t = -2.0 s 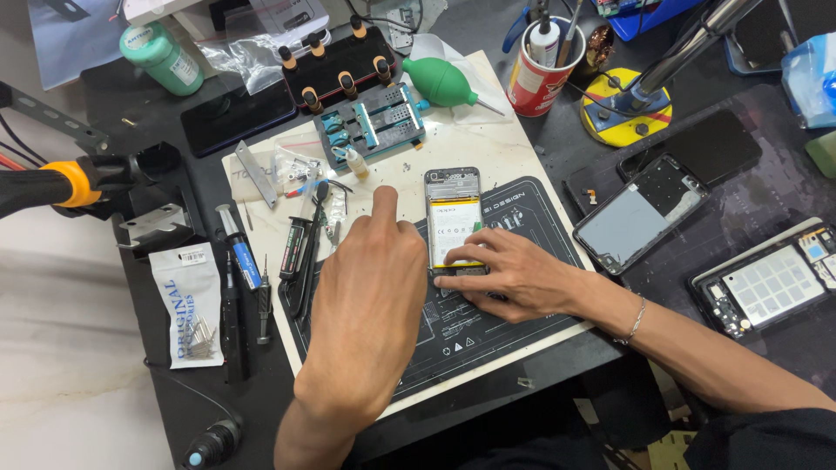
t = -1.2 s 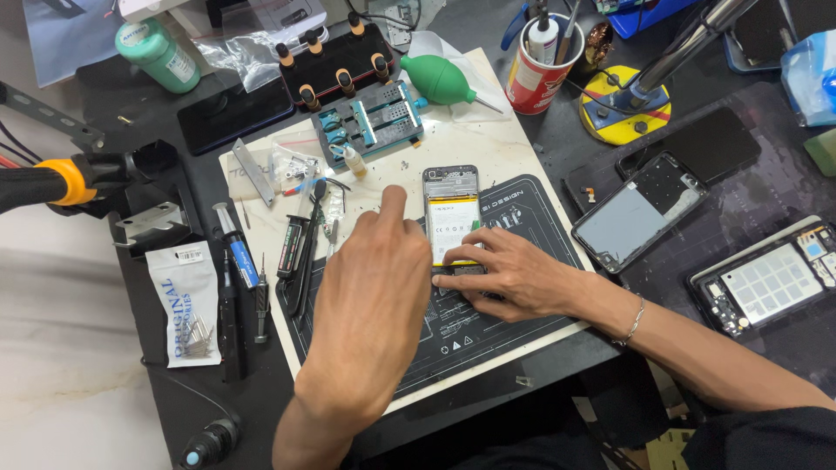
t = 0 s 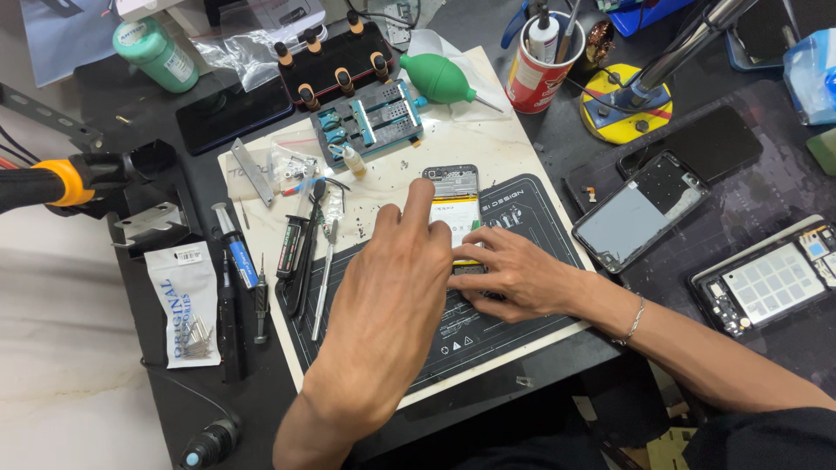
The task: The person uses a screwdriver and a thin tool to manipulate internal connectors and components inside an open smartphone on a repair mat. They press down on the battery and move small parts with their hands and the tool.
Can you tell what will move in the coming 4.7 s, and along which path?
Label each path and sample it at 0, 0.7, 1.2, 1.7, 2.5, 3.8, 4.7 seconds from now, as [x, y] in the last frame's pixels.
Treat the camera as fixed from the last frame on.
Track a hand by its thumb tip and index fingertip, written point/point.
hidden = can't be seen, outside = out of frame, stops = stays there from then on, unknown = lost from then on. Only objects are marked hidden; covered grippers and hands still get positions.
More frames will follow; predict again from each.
left hand: [424, 271]/[419, 251] [423, 265]/[427, 231] [457, 219]/[430, 212] [420, 248]/[418, 207] [414, 250]/[434, 191] [406, 229]/[400, 190] [382, 228]/[366, 209]

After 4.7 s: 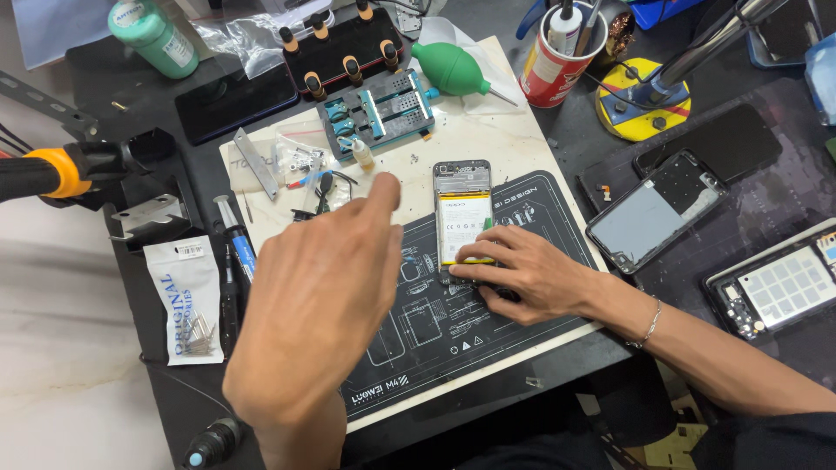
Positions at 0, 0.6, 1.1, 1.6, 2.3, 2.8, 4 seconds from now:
left hand: [393, 229]/[376, 210] [412, 227]/[395, 208] [425, 234]/[411, 211] [425, 233]/[414, 211] [439, 250]/[447, 202] [421, 260]/[423, 244] [441, 273]/[470, 241]

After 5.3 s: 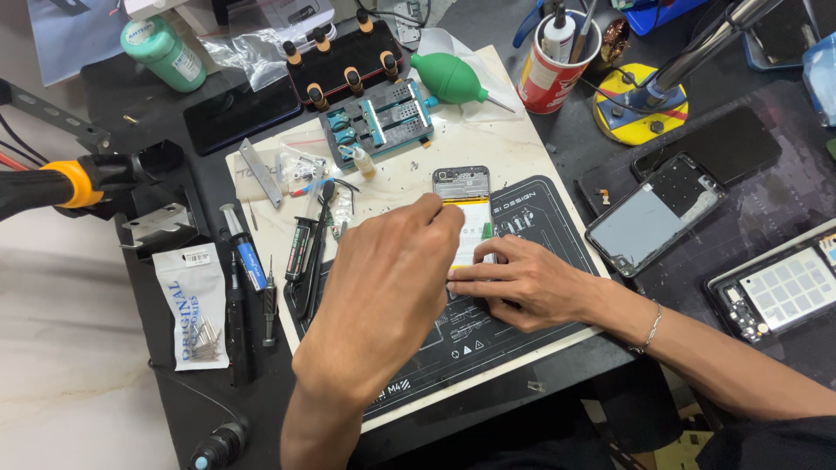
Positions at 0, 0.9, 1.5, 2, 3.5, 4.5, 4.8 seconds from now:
open smartphone with white battery: [470, 223] [465, 224] [462, 201] [476, 220] [465, 225] [464, 226] [464, 204]
left hand: [432, 255]/[439, 233] [421, 269]/[425, 248] [454, 284]/[468, 248] [444, 257]/[451, 219] [420, 272]/[430, 246] [448, 254]/[433, 248] [445, 282]/[464, 249]

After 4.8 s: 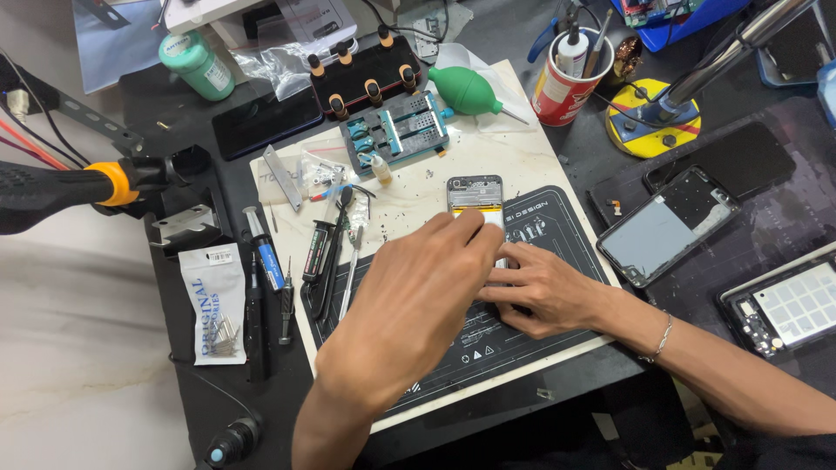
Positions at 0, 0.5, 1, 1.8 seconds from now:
open smartphone with white battery: [479, 209] [484, 217] [484, 215] [481, 232]
left hand: [460, 279]/[479, 248] [440, 284]/[466, 252] [449, 277]/[473, 238] [440, 282]/[456, 244]

